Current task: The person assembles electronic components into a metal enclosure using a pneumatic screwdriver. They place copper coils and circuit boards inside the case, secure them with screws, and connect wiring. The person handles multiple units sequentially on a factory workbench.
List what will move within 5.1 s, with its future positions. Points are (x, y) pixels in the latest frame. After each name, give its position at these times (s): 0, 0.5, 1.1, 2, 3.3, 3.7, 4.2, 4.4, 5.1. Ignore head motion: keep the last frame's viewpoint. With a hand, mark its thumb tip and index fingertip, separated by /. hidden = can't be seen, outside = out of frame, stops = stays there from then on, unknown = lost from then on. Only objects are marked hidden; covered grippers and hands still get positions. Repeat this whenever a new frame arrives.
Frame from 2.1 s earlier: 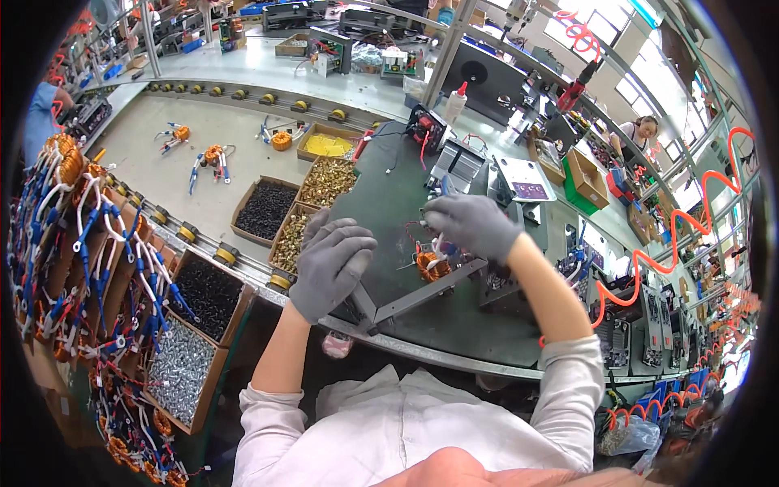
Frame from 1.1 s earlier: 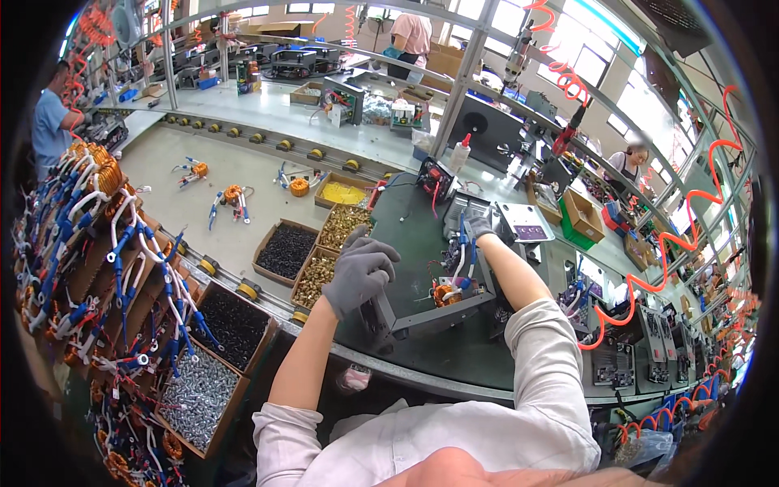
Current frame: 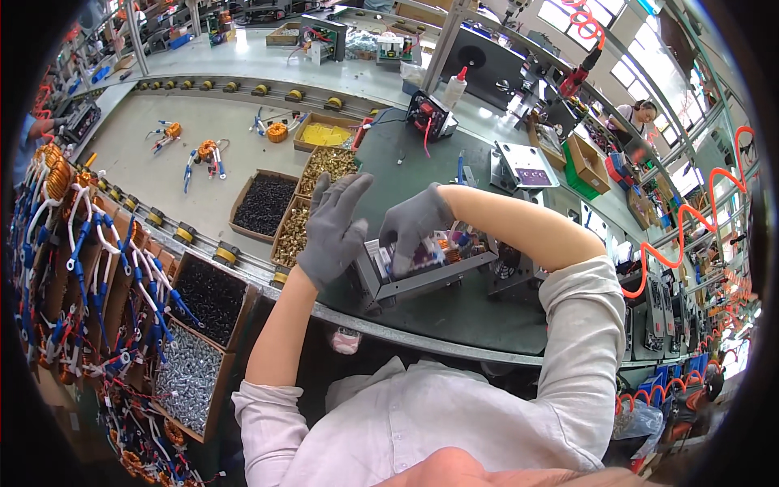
dark gray metal enclosure: (523, 270) (523, 270) (523, 270) (523, 270) (524, 313) (519, 320) (525, 307) (523, 275) (530, 272)
purple circuit board with heatsinks: (411, 253) (389, 253) stops
purple circuit board with heatsinks: (430, 118) (426, 116) (375, 112) (546, 148) (538, 287) (526, 275) (534, 280) (534, 275) (534, 257)
pneumatic screwdriver with orange hose: hidden hidden hidden (598, 305) (598, 305) (598, 305) (598, 305) (598, 305) (574, 293)
left hand: (358, 220)/(366, 177) (358, 223)/(367, 184) (363, 210)/(358, 176) (539, 183)/(527, 165) (524, 302)/(525, 279) (512, 303)/(515, 289) (519, 296)/(519, 278) (543, 268)/(518, 261) (521, 282)/(526, 241)
right hand: (402, 275)/(391, 266) (431, 116)/(419, 98) (436, 15)/(434, 38) (562, 252)/(567, 239) (553, 322)/(556, 311) (552, 331)/(557, 322) (561, 301)/(571, 290) (563, 264)/(571, 252) (573, 272)/(575, 270)

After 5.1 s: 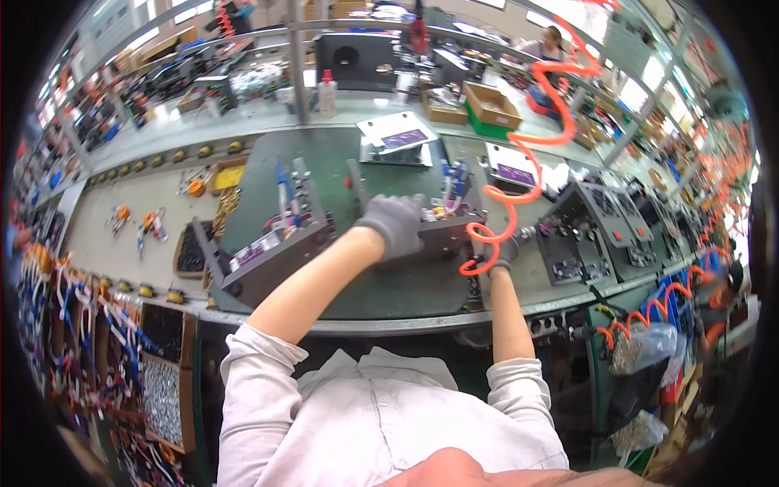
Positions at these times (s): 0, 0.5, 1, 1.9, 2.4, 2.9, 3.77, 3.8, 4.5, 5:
dark gray metal enclosure: (270, 258) (270, 258) (270, 258) (270, 258) (270, 258) (270, 258) (280, 261) (280, 262) (282, 237) (282, 237)
purple circuit board with heatsinks: (253, 251) (253, 251) (253, 251) (253, 251) (253, 251) (253, 251) (263, 244) (262, 245) (259, 229) (259, 229)
purple circuit board with heatsinks: (428, 215) (407, 218) stops
pneumatic screwdriver with orange hose: (514, 240) (534, 272) (458, 328) (413, 336) (374, 346) (368, 349) (353, 338) (352, 339) (345, 310) (360, 333)
left hand: (419, 244)/(415, 203) (229, 318)/(222, 310) (175, 328)/(167, 315) (150, 322)/(155, 317) (277, 290)/(293, 289) (283, 288)/(301, 296) (288, 228)/(259, 248) (287, 228)/(258, 248) (214, 181)/(217, 179) (247, 293)/(261, 287)
right hand: (504, 218)/(507, 216) (536, 267)/(528, 257) (475, 352)/(449, 330) (415, 344)/(396, 322) (397, 376)/(353, 328) (381, 381)/(350, 324) (354, 362)/(345, 304) (353, 362)/(344, 304) (341, 327)/(330, 278) (367, 351)/(334, 310)

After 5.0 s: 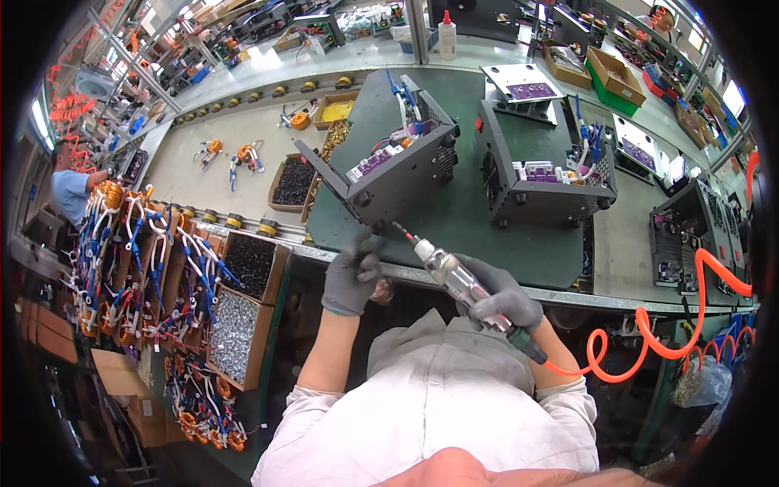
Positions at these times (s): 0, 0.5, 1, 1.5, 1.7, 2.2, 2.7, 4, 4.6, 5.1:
pneumatic screwdriver with orange hose: (471, 292) (472, 304) (472, 304) (475, 262) (470, 258) (465, 254) (474, 297) (429, 276) (454, 307) (458, 309)
left hand: (350, 232)/(366, 227) (390, 224)/(413, 218) (394, 224)/(414, 219) (394, 232)/(400, 226) (388, 229)/(399, 224) (379, 225)/(392, 223) (394, 224)/(408, 227) (327, 202)/(335, 189) (362, 230)/(378, 227) (364, 235)/(381, 233)
right hand: (480, 314)/(448, 262) (481, 330)/(454, 274) (473, 328)/(460, 263) (469, 282)/(472, 226) (466, 277)/(468, 222) (463, 270)/(460, 223) (476, 317)/(462, 263) (424, 300)/(421, 238) (459, 334)/(436, 277) (464, 336)/(440, 279)

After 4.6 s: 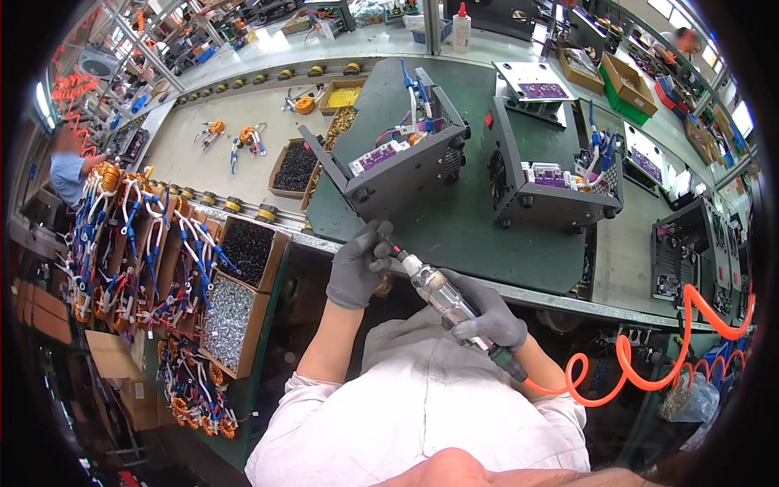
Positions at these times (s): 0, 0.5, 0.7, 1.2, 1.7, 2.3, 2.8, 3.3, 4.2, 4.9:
dark gray metal enclosure: (402, 168) (402, 168) (402, 168) (402, 168) (402, 168) (402, 168) (402, 168) (404, 167) (403, 168) (434, 166)
pneumatic screwdriver with orange hose: (453, 307) (457, 308) (451, 310) (441, 306) (437, 283) (436, 276) (443, 282) (438, 275) (431, 276) (488, 325)
left hand: (364, 222)/(380, 219) (365, 227)/(383, 225) (368, 227)/(384, 232) (376, 233)/(388, 241) (340, 228)/(357, 220) (339, 226)/(354, 225) (324, 162)/(332, 162) (356, 150)/(346, 155) (350, 148)/(342, 156) (442, 221)/(453, 237)
right hand: (457, 335)/(437, 274) (462, 337)/(440, 277) (459, 339)/(436, 278) (442, 335)/(439, 270) (431, 304)/(436, 246) (430, 293)/(429, 240) (440, 304)/(441, 247) (435, 295)/(434, 243) (428, 292)/(427, 238) (488, 360)/(488, 293)

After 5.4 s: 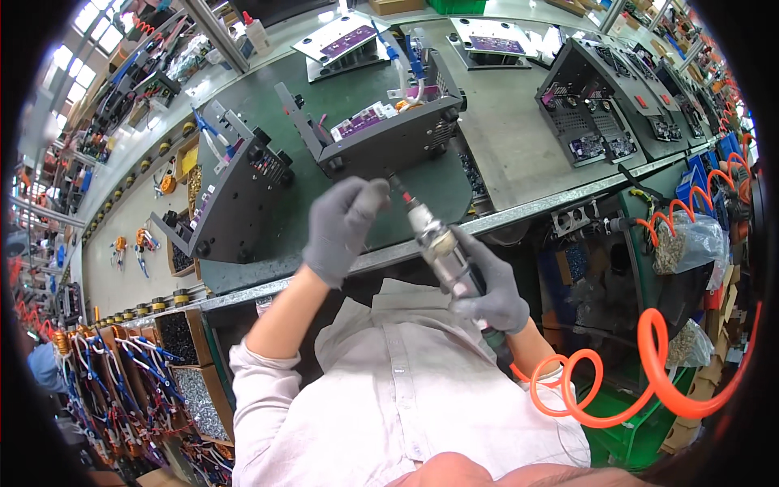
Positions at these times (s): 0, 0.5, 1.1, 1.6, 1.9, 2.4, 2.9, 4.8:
pneumatic screwdriver with orange hose: (453, 268) (465, 243) (452, 235) (454, 229) (451, 250) (420, 286) (427, 285) (426, 278)
left hand: (373, 179)/(372, 193) (376, 114)/(377, 117) (391, 113)/(369, 131) (386, 93)/(365, 112) (269, 107)/(276, 103) (323, 194)/(342, 187) (327, 195)/(351, 202) (289, 191)/(304, 187)
right hand: (456, 305)/(452, 228) (466, 270)/(461, 203) (450, 258)/(447, 197) (455, 248)/(444, 189) (458, 280)/(444, 215) (431, 320)/(407, 246) (435, 319)/(413, 246) (431, 310)/(416, 238)

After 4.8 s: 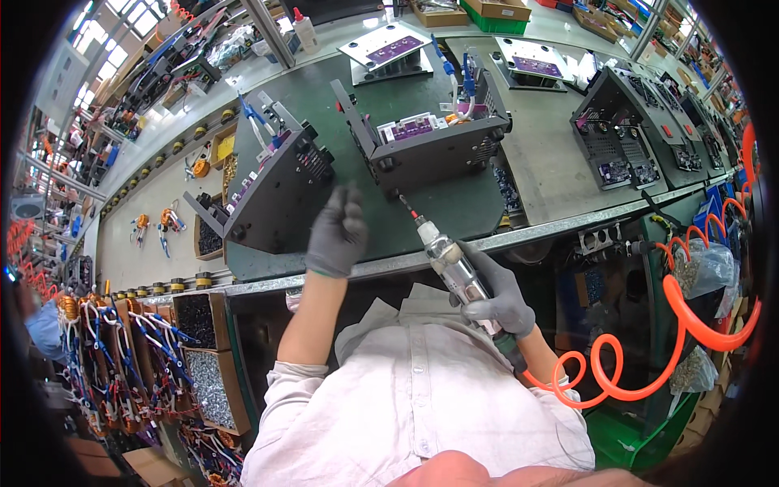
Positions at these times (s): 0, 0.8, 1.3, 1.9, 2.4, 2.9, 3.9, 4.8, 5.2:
pneumatic screwdriver with orange hose: (463, 282) (462, 285) (480, 258) (481, 258) (459, 269) (456, 271) (437, 289) (449, 260) (498, 256)
left hand: (332, 187)/(348, 185) (404, 190)/(422, 212) (434, 131)/(409, 117) (324, 182)/(329, 168) (208, 325)/(202, 317) (189, 316)/(184, 317) (353, 205)/(366, 218) (389, 119)/(388, 125) (269, 140)/(263, 121)
right hand: (467, 312)/(454, 244) (464, 317)/(464, 250) (473, 272)/(480, 222) (479, 274)/(477, 226) (459, 280)/(442, 237) (456, 281)/(442, 238) (447, 321)/(425, 253) (441, 277)/(451, 223) (482, 265)/(504, 220)

